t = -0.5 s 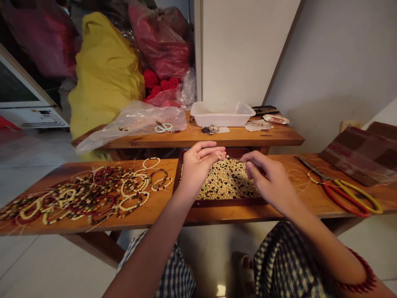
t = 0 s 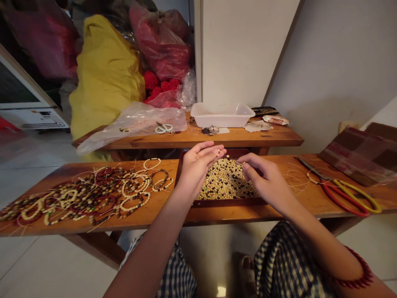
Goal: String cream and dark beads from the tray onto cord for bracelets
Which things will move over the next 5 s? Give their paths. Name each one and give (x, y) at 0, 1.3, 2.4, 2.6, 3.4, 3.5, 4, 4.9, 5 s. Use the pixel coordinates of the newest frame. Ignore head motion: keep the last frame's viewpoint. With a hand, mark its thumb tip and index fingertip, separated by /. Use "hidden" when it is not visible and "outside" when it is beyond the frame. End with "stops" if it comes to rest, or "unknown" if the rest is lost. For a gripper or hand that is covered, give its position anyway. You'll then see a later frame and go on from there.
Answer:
left hand: (219, 151)/(214, 144) (217, 147)/(209, 142) (215, 151)/(212, 141) (216, 152)/(213, 140) (219, 154)/(217, 141) (218, 154)/(217, 140) (222, 152)/(219, 138) (222, 153)/(212, 136) (223, 153)/(216, 139)
right hand: (243, 165)/(237, 166) (243, 167)/(236, 169) (241, 169)/(234, 171) (240, 170)/(233, 171) (244, 171)/(237, 170) (245, 171)/(237, 169) (243, 171)/(235, 170) (235, 171)/(232, 174) (234, 171)/(232, 175)

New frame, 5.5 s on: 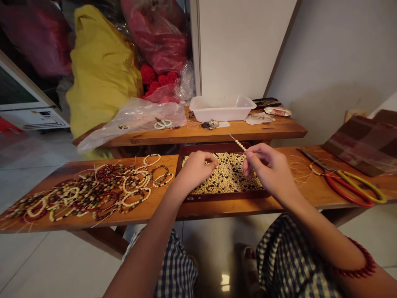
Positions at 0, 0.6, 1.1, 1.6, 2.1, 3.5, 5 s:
thin beading needle with cream beads: (239, 144) (237, 146) (226, 151) (223, 152) (222, 157) (223, 157) (234, 144)
left hand: (217, 162)/(219, 163) (215, 177)/(215, 181) (214, 176)/(210, 181) (214, 178)/(212, 181) (214, 179)/(213, 181) (215, 179)/(213, 182) (231, 174)/(231, 179)
right hand: (245, 152)/(246, 157) (244, 154)/(245, 160) (235, 160)/(235, 164) (234, 160)/(232, 163) (233, 163)/(231, 165) (234, 162)/(232, 164) (239, 152)/(239, 156)

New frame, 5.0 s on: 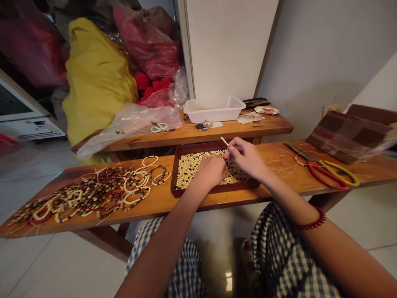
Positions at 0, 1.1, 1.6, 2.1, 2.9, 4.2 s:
thin beading needle with cream beads: (224, 141) (230, 138) (230, 138) (231, 138) (237, 134) (226, 145)
left hand: (224, 169)/(224, 173) (224, 173)/(224, 177) (223, 174)/(226, 177) (228, 166)/(226, 170) (222, 158)/(221, 160) (186, 138)/(186, 137)
right hand: (229, 148)/(229, 151) (234, 146)/(234, 149) (234, 147)/(234, 150) (235, 146)/(235, 149) (240, 142)/(240, 147) (233, 154)/(233, 158)

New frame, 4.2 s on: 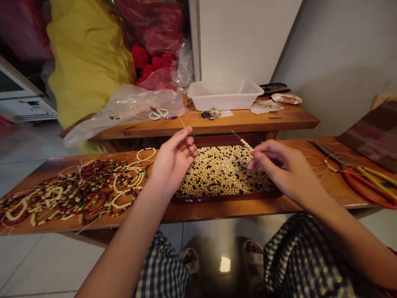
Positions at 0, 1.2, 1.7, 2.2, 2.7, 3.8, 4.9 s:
thin beading needle with cream beads: (244, 143) (247, 155) hidden hidden hidden hidden hidden
short piece of pale cord: (182, 123) (214, 142) (218, 144) hidden hidden hidden (215, 146)
left hand: (190, 131)/(191, 130) (220, 150)/(218, 153) (224, 153)/(219, 159) (236, 159)/(237, 157) (235, 159)/(232, 163) (232, 169)/(232, 165) (224, 154)/(227, 161)
right hand: (253, 155)/(253, 161) (256, 158)/(251, 158) (261, 150)/(263, 157) (258, 148)/(260, 154) (270, 135)/(275, 146) (282, 134)/(284, 144) (252, 160)/(258, 162)

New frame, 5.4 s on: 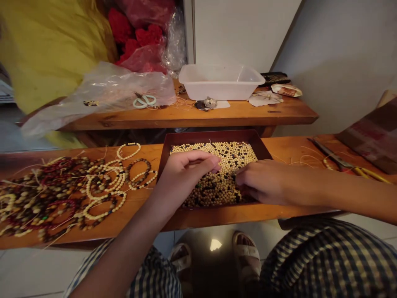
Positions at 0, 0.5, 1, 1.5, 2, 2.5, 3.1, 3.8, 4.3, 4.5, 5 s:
short piece of pale cord: (213, 147) (205, 143) (198, 139) hidden hidden hidden hidden hidden hidden hidden hidden
small handful of cream beads: hidden hidden hidden hidden hidden (216, 156) (215, 153) (215, 154) (216, 154) (217, 153) (210, 144)
left hand: (218, 158)/(222, 165) (196, 143)/(197, 138) (209, 161)/(208, 164) (213, 170)/(215, 161) (216, 169)/(218, 170) (218, 155)/(220, 145) (213, 152)/(218, 144) (213, 152)/(217, 143) (216, 152)/(218, 145) (216, 153)/(218, 145) (207, 145)/(209, 133)
right hand: (249, 188)/(248, 194) (260, 159)/(266, 168) (261, 179)/(256, 182) (276, 147)/(257, 140) (269, 135)/(251, 139) (269, 137)/(257, 143) (269, 135)/(256, 140) (268, 140)/(255, 144) (270, 142)/(255, 146) (266, 144)/(250, 148) (253, 145)/(248, 148)

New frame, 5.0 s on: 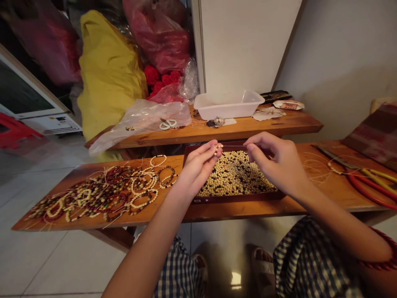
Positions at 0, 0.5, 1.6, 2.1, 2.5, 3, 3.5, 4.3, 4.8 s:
left hand: (217, 150)/(217, 142) (219, 150)/(219, 143) (225, 153)/(224, 148) (217, 149)/(217, 141) (220, 151)/(221, 141) (223, 152)/(221, 146) (223, 151)/(221, 146) (226, 153)/(221, 149) (224, 152)/(217, 140)

